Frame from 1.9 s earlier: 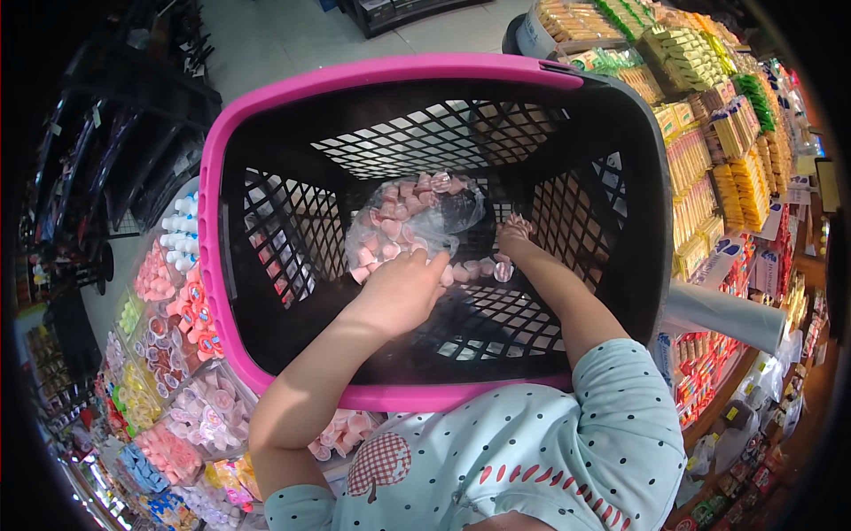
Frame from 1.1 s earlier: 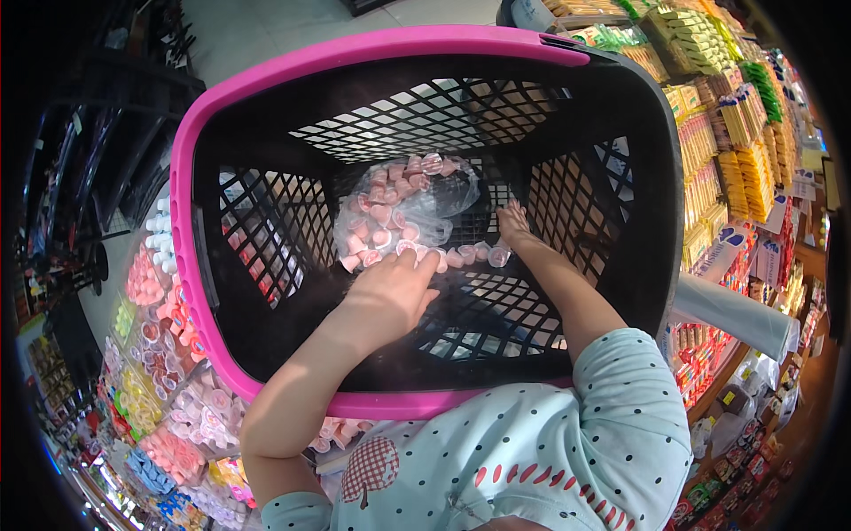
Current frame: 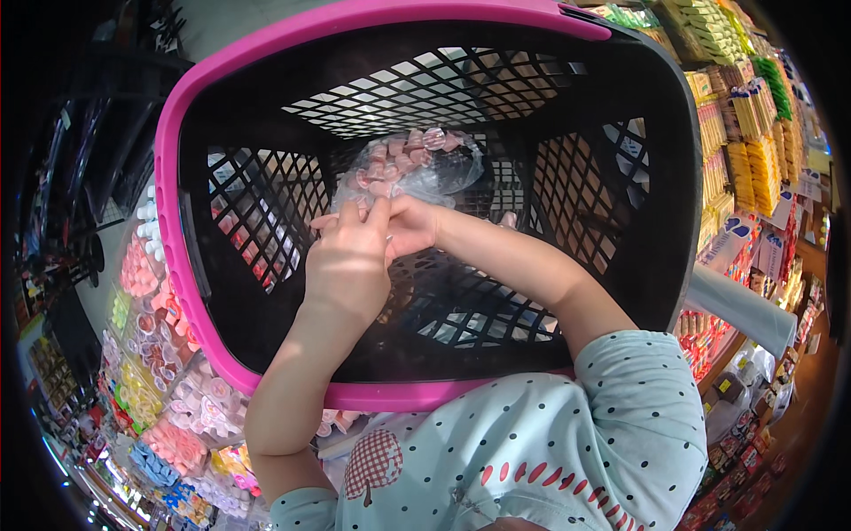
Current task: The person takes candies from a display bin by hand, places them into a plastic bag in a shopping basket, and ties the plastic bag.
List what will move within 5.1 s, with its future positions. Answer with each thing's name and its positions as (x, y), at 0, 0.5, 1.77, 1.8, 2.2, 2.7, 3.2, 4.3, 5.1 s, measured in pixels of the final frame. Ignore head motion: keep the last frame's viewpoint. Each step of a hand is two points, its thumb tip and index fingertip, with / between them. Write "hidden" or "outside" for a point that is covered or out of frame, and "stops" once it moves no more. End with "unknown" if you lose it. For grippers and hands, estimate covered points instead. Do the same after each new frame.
handful of pink jelly cups: (364, 215) hidden hidden hidden hidden hidden hidden (393, 479) (302, 452)
handful of pink jelly cups: hidden hidden (433, 142) (434, 141) (441, 145) (455, 147) (466, 154) (258, 308) (302, 417)
left hand: (376, 252)/(380, 208) (386, 262)/(406, 215) (405, 280)/(424, 233) (404, 280)/(424, 233) (405, 282)/(425, 234) (408, 283)/(427, 236) (402, 273)/(423, 231) (403, 466)/(387, 474) (317, 446)/(310, 444)
right hand: (365, 206)/(330, 229) (402, 177)/(402, 166) (431, 155)/(419, 136) (431, 155)/(419, 136) (438, 155)/(424, 140) (453, 162)/(441, 149) (472, 170)/(460, 161) (295, 298)/(255, 315) (314, 404)/(313, 409)

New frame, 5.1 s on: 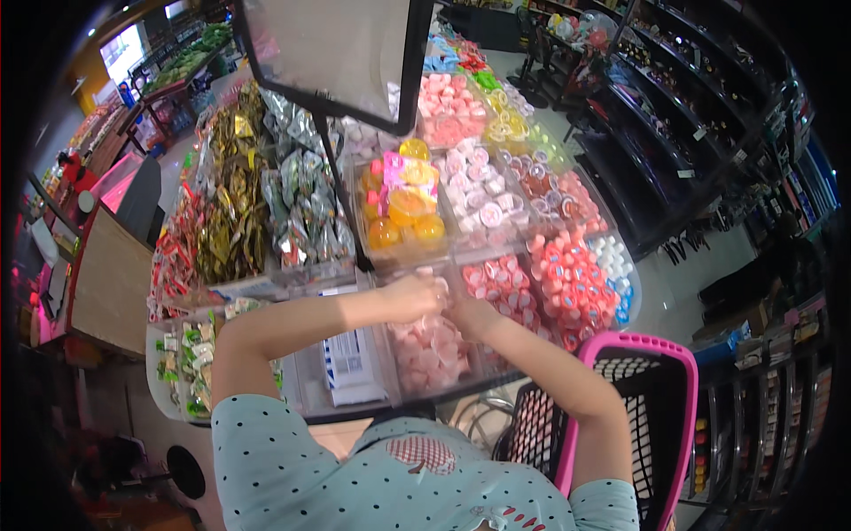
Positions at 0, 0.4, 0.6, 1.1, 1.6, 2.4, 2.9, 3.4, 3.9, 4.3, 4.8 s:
handful of pink jelly cups: (449, 303) (443, 282) (443, 282) hidden hidden hidden hidden hidden hidden hidden hidden
handful of pink jelly cups: (519, 463) (519, 463) (519, 463) (519, 463) (519, 463) (519, 463) (507, 459) (505, 463) (562, 468) (641, 465) (475, 380)
handful of pink jelly cups: (510, 495) (510, 495) (510, 495) (510, 495) (510, 495) (510, 495) (501, 491) (503, 489) (557, 497) (617, 479) (630, 373)
left hand: (432, 309)/(437, 303) (414, 299)/(414, 295) (409, 298)/(416, 293) (460, 316)/(467, 311) (621, 437)/(630, 439) (520, 465)/(524, 469) (492, 471)/(501, 466) (494, 469)/(501, 463) (540, 466)/(546, 465) (627, 470)/(636, 455) (484, 390)/(488, 366)
right hand: (463, 327)/(450, 317) (443, 295)/(438, 283) (445, 295)/(440, 283) (509, 323)/(505, 310) (626, 483)/(632, 473) (518, 495)/(522, 493) (489, 480)/(495, 490) (492, 482)/(495, 487) (538, 496)/(546, 499) (612, 468)/(609, 468) (633, 380)/(624, 356)

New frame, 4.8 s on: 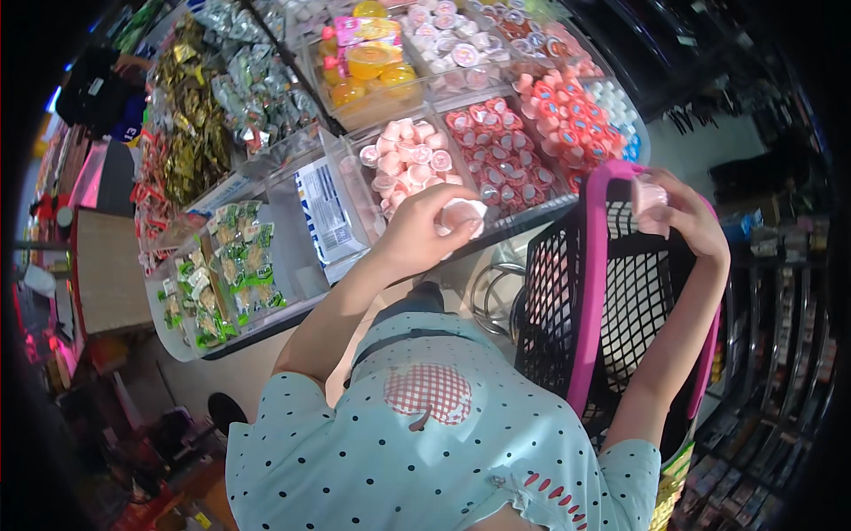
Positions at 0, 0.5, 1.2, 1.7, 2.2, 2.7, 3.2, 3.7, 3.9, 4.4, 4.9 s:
handful of pink jelly cups: (461, 216) (388, 123) (393, 127) (398, 139) hidden hidden hidden hidden hidden hidden hidden
handful of pink jelly cups: (650, 206) (425, 130) (411, 123) (412, 137) hidden hidden hidden hidden hidden hidden hidden
handful of pink jelly cups: hidden hidden hidden hidden hidden hidden (608, 323) (532, 305) (524, 297) (529, 297) (520, 299)
handful of pink jelly cups: hidden hidden hidden hidden hidden hidden (604, 359) (537, 348) (541, 345) (546, 323) (553, 336)
left hand: (475, 229)/(475, 200) (394, 130)/(383, 121) (395, 157)/(396, 136) (392, 141)/(391, 131) (451, 87)/(443, 71) (638, 159)/(645, 152) (656, 306)/(667, 299) (534, 306)/(533, 306) (518, 300)/(528, 301) (526, 304)/(536, 301) (518, 300)/(523, 301)
right hand: (655, 216)/(639, 188) (436, 137)/(439, 128) (404, 142)/(401, 132) (407, 146)/(406, 113) (455, 95)/(455, 73) (683, 219)/(693, 203) (605, 354)/(609, 350) (511, 337)/(516, 340) (516, 332)/(522, 335) (527, 314)/(529, 316) (531, 325)/(539, 327)

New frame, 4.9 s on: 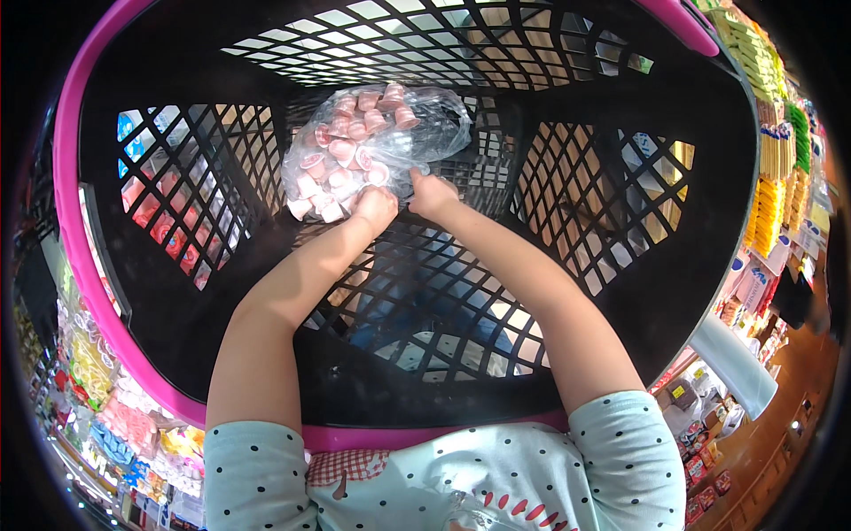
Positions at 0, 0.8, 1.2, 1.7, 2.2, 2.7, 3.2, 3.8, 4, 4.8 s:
handful of pink jelly cups: (380, 196) (364, 368) (300, 498) (260, 420) (248, 389) (254, 392) hidden hidden hidden hidden
handful of pink jelly cups: (425, 190) (317, 233) outside (227, 417) (239, 387) (246, 386) hidden hidden hidden hidden
left hand: (380, 207)/(382, 195) (356, 363)/(324, 342) (316, 492)/(293, 484) (268, 420)/(260, 417) (278, 398)/(270, 389) (256, 393)/(250, 387) (171, 484)/(174, 486) (302, 238)/(284, 206) (343, 176)/(343, 144) (349, 171)/(364, 152)
right hand: (412, 202)/(417, 181) (347, 145)/(346, 134) (128, 492)/(119, 458) (232, 399)/(227, 394) (257, 376)/(244, 383) (249, 381)/(232, 393) (163, 461)/(148, 465) (467, 97)/(467, 69) (443, 119)/(439, 103) (403, 126)/(384, 109)

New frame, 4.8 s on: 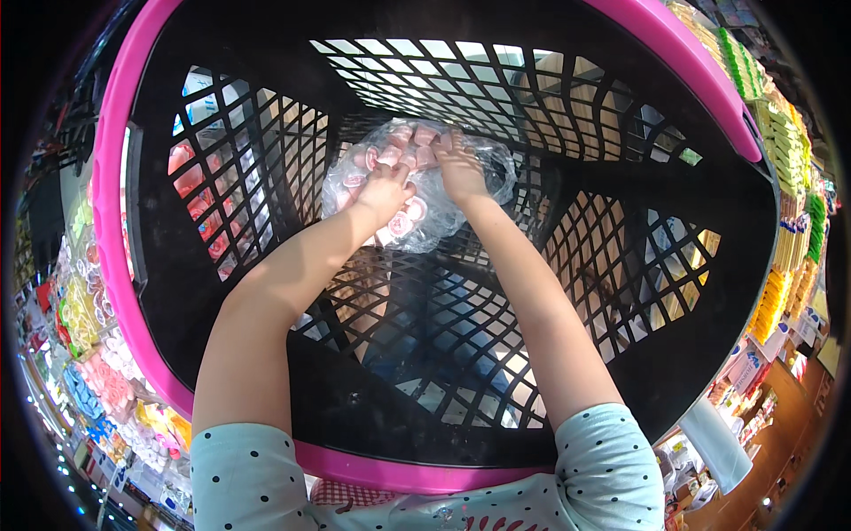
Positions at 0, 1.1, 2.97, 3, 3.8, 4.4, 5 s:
clear plastic bag of pink jelly cups: (416, 183) (416, 183) hidden hidden hidden hidden (395, 201)
handful of pink jelly cups: (392, 165) (398, 186) (228, 437) (229, 433) (233, 404) (223, 517) hidden
handful of pink jelly cups: (449, 143) (469, 159) (218, 433) (221, 422) (227, 418) (222, 512) hidden
left hand: (390, 198)/(408, 184) (403, 202)/(403, 199) (228, 438)/(225, 433) (229, 434)/(226, 429) (240, 417)/(227, 404) (149, 507)/(140, 502) (212, 312)/(192, 275)
right hand: (452, 167)/(437, 146) (466, 176)/(452, 163) (224, 404)/(228, 401) (229, 398)/(233, 396) (239, 396)/(235, 398) (85, 430)/(92, 401) (469, 201)/(466, 182)

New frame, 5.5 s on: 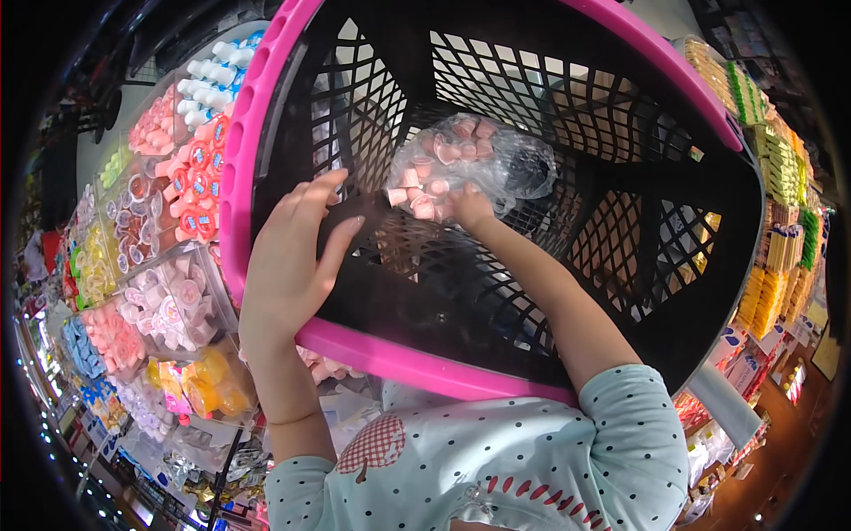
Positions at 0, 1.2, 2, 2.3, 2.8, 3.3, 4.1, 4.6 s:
clear plastic bag of pink jelly cups: (468, 166) (466, 184) (466, 184) (466, 184) (466, 184) (466, 184) hidden hidden
handful of pink jelly cups: (455, 199) (460, 95) (430, 105) (449, 121) (452, 113) (386, 53) (318, 379) (328, 363)
handful of pink jelly cups: hidden hidden (472, 136) (478, 139) (488, 143) (489, 139) (259, 468) (300, 341)
left hand: (348, 224)/(341, 172) (461, 146)/(492, 95) (427, 128)/(439, 106) (443, 148)/(456, 130) (447, 143)/(464, 121) (417, 134)/(431, 67) (320, 371)/(308, 377) (337, 347)/(321, 369)
right hand: (455, 208)/(453, 199) (477, 96)/(421, 100) (459, 163)/(460, 136) (458, 156)/(472, 131) (474, 156)/(489, 141) (482, 132)/(476, 139) (274, 474)/(248, 460) (317, 345)/(305, 340)

